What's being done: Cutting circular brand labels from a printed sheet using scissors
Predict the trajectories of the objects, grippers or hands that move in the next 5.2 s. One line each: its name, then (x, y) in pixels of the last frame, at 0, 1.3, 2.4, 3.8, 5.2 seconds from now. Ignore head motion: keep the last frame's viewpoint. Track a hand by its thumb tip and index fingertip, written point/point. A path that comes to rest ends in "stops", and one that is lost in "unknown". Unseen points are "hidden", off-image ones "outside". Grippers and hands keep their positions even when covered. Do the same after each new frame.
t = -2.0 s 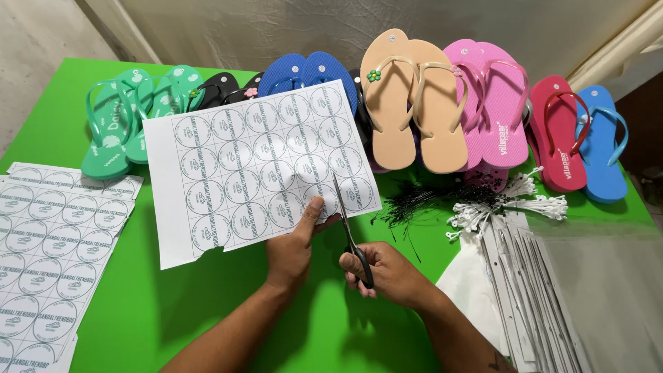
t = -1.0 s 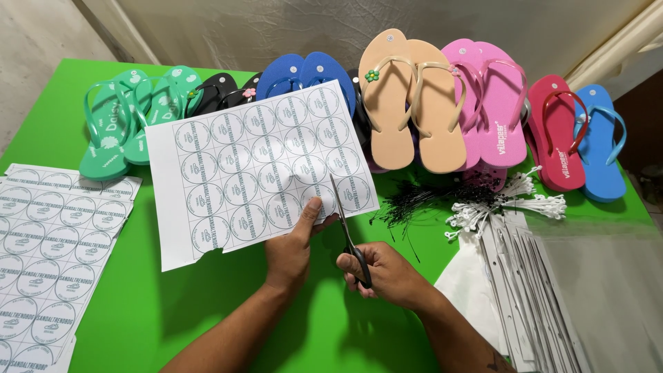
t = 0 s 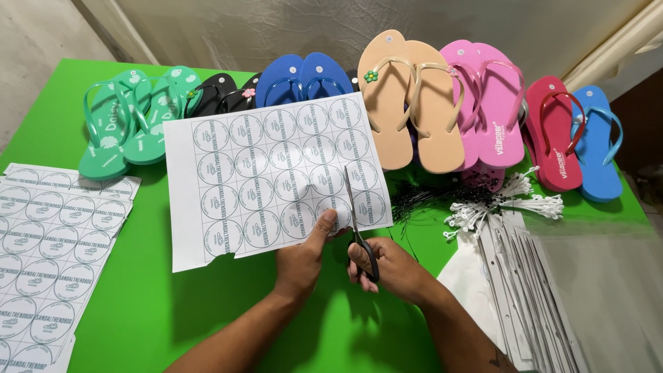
black-handled scissors: (356, 232) (354, 232) (355, 231) (368, 226) (368, 226)
printed sheet of round labels: (276, 179) (274, 180) (274, 180) (289, 187) (287, 187)
left hand: (331, 213)/(322, 200) (331, 212)/(324, 197) (330, 212)/(322, 193) (345, 226)/(336, 209) (346, 227)/(339, 210)
right hand: (348, 247)/(354, 278) (346, 246)/(356, 276) (344, 247)/(357, 270) (360, 236)/(362, 267) (356, 237)/(364, 268)

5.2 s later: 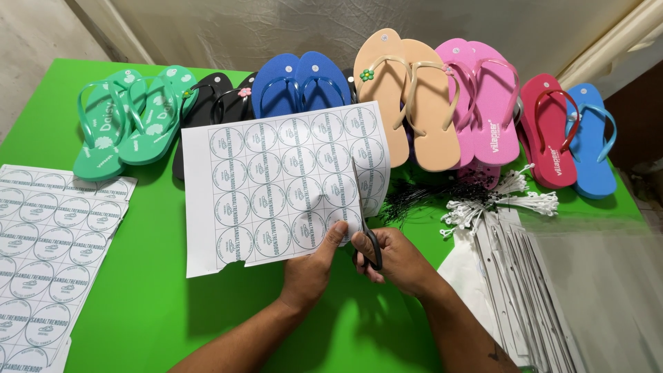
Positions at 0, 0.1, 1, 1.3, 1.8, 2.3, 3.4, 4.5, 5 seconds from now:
black-handled scissors: (365, 225) (365, 225) (374, 221) (376, 220) (375, 220) (374, 219) (373, 220) (375, 216) (369, 219)
printed sheet of round labels: (283, 186) (283, 187) (290, 190) (295, 190) (293, 191) (292, 191) (291, 192) (304, 184) (319, 194)
left hand: (343, 225)/(335, 209) (342, 225)/(334, 208) (351, 233)/(348, 215) (355, 235)/(355, 220) (354, 235)/(350, 216) (353, 233)/(348, 215) (353, 233)/(347, 212) (407, 315)/(373, 344) (331, 140)/(327, 151)
right hand: (353, 235)/(361, 266) (353, 235)/(361, 267) (364, 230)/(366, 261) (368, 230)/(371, 257) (368, 227)/(371, 258) (367, 227)/(371, 261) (364, 228)/(371, 257) (361, 221)/(370, 255) (352, 227)/(365, 248)

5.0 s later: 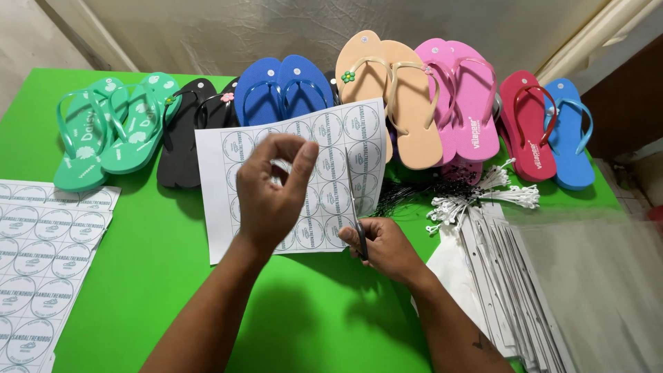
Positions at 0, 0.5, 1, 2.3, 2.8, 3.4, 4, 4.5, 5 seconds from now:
black-handled scissors: (356, 220) (345, 233) (330, 250) (325, 255) (325, 254) (325, 253) (325, 253) (330, 251) (330, 251)
printed sheet of round labels: (306, 197) (279, 192) (244, 226) (244, 236) (243, 235) (242, 236) (242, 236) (248, 245) (248, 245)
left hand: (312, 144)/(309, 154) (288, 126)/(276, 138) (284, 164)/(254, 180) (283, 188)/(266, 200) (283, 186)/(262, 201) (282, 187)/(263, 201) (282, 186)/(262, 202) (295, 198)/(265, 208) (295, 196)/(270, 209)
right hand: (340, 228)/(353, 248) (331, 254)/(347, 265) (319, 276)/(335, 287) (317, 283)/(337, 289) (315, 280)/(336, 287) (315, 279)/(337, 287) (315, 280)/(339, 286) (320, 276)/(339, 286) (320, 275)/(338, 286)

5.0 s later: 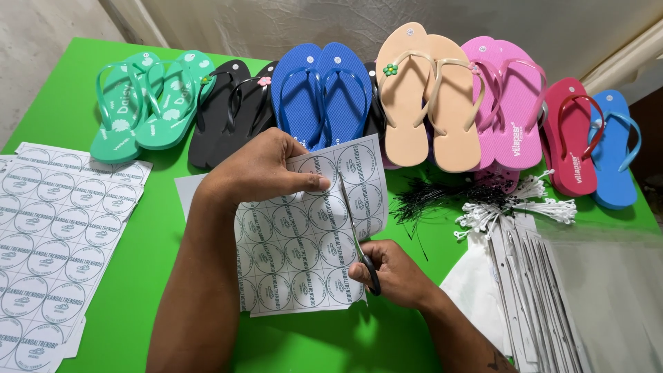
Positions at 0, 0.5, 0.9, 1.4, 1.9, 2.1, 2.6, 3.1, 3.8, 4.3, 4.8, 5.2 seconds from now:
printed sheet of round labels: (280, 232) (280, 231) (280, 232) (280, 231) (284, 240) (284, 240) (284, 240) (285, 239) (286, 239) (287, 238) (284, 247) (284, 248)
left hand: (331, 188)/(304, 198) (330, 187)/(307, 197) (331, 188)/(306, 198) (330, 179)/(296, 192) (338, 189)/(305, 201) (337, 190)/(307, 202) (337, 189)/(303, 200) (336, 189)/(303, 201) (335, 189)/(303, 201) (335, 176)/(321, 192) (338, 189)/(324, 202) (338, 190)/(311, 201)

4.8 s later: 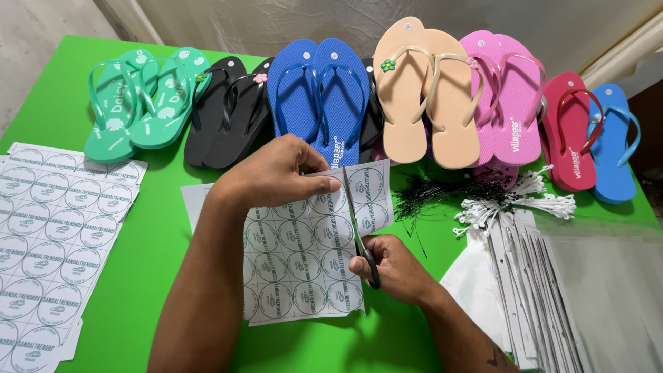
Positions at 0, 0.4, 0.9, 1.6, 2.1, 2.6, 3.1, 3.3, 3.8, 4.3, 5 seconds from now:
black-handled scissors: (357, 238) (357, 238) (356, 238) (355, 238) (355, 238) (421, 193) (446, 195) (462, 191) (464, 192) (471, 197) (472, 194)
printed sheet of round labels: (282, 247) (281, 247) (281, 247) (280, 247) (278, 247) (249, 248) (259, 254) stops
strip of four round labels: hidden hidden hidden hidden hidden (358, 233) (360, 236) (373, 205) (373, 153) (367, 153) (363, 162)
left hand: (336, 186)/(322, 200) (336, 187)/(309, 199) (335, 187)/(312, 200) (335, 186)/(314, 201) (323, 182)/(329, 182) (291, 178)/(292, 175) (330, 187)/(325, 180) (340, 163)/(335, 157) (315, 124)/(308, 119) (305, 125)/(304, 126) (375, 228)/(362, 217)
right hand: (346, 262)/(361, 274) (346, 263)/(363, 276) (346, 262)/(365, 274) (346, 262)/(360, 274) (342, 259)/(358, 275) (389, 207)/(385, 228) (412, 196)/(401, 212) (449, 193)/(419, 199) (414, 196)/(436, 194) (424, 189)/(445, 193) (420, 192)/(439, 193)

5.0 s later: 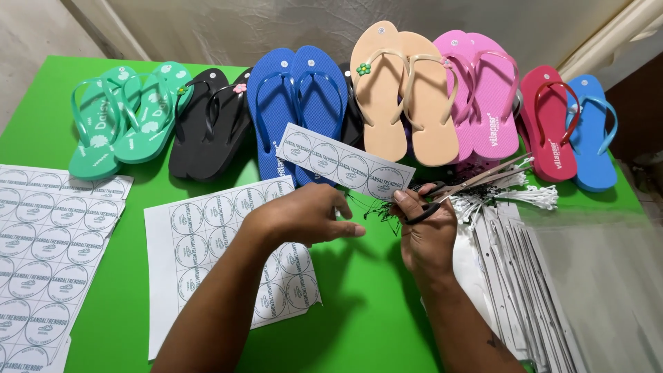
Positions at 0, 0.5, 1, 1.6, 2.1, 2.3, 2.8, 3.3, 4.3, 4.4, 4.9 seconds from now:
black-handled scissors: (452, 191) (450, 188) (453, 195) (371, 213) (355, 228) stops
strip of four round labels: (344, 165) (347, 182) (327, 196) (298, 190) (293, 190) stops
left hand: (357, 229)/(346, 219) (384, 189)/(364, 153) (352, 182)/(351, 182) (324, 168)/(325, 168) (320, 167)/(321, 165) (319, 168)/(318, 166) stops
right hand: (401, 191)/(420, 191) (391, 201)/(410, 193) (397, 198)/(411, 194) (355, 228)/(352, 245) (343, 247)/(343, 263) (344, 246)/(344, 263) (344, 246)/(345, 265) (343, 246)/(346, 265) (344, 247)/(350, 267) stops

